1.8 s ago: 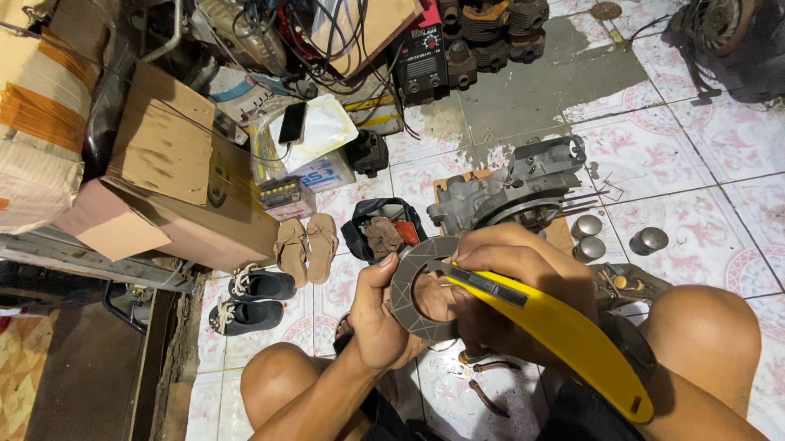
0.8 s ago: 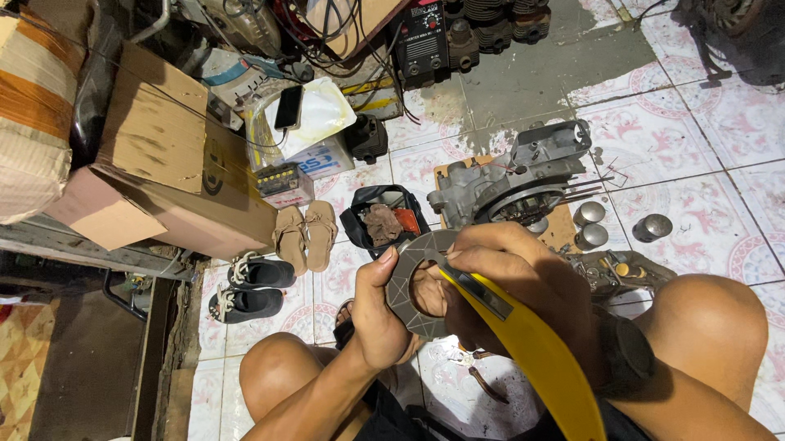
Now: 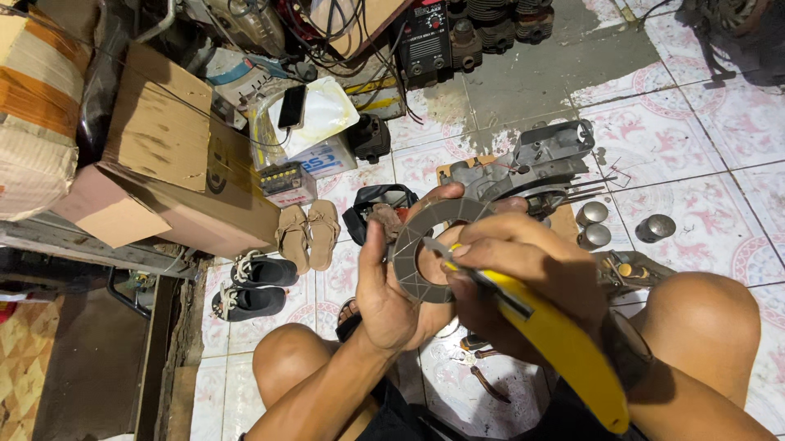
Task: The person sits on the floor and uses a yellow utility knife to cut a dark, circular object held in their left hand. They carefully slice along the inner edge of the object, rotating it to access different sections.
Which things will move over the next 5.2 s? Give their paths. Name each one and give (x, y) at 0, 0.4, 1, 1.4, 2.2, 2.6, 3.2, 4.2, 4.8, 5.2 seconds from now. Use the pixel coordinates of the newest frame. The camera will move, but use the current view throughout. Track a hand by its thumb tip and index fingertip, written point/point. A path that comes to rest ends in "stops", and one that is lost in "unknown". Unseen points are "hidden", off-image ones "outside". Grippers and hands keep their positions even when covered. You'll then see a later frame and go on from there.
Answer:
yellow utility knife: (546, 328) (529, 332) (524, 335) (523, 335) (513, 346) (516, 353) (512, 346) (520, 350) (516, 341) (513, 352)
left hand: (380, 226)/(459, 196) (392, 224)/(461, 199) (399, 233)/(457, 199) (398, 236)/(457, 201) (400, 235)/(452, 198) (397, 236)/(450, 201) (396, 235)/(452, 200) (394, 236)/(450, 202) (394, 239)/(450, 200) (397, 238)/(448, 209)
right hand: (453, 283)/(460, 257) (439, 283)/(451, 258) (437, 284)/(449, 257) (434, 288)/(447, 256) (439, 290)/(440, 269) (445, 277)/(445, 277) (433, 292)/(436, 271) (444, 286)/(438, 289) (438, 287)/(433, 269) (445, 275)/(433, 272)

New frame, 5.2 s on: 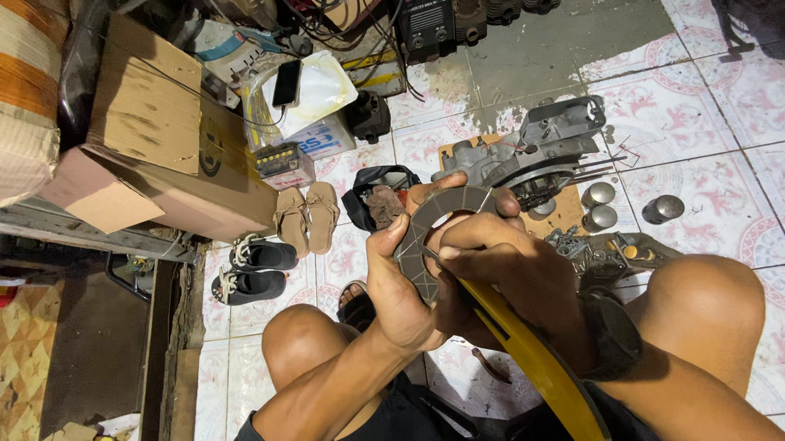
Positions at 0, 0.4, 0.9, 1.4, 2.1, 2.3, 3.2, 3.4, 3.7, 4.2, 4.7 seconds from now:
right hand: (453, 265)/(439, 261) (452, 280)/(452, 269) (453, 277)/(453, 269) (446, 289)/(453, 271) (447, 274)/(465, 300) (461, 273)/(447, 283) (445, 291)/(446, 286) (450, 282)/(453, 270) (447, 284)/(446, 277) (440, 278)/(443, 261) (445, 283)/(444, 279)

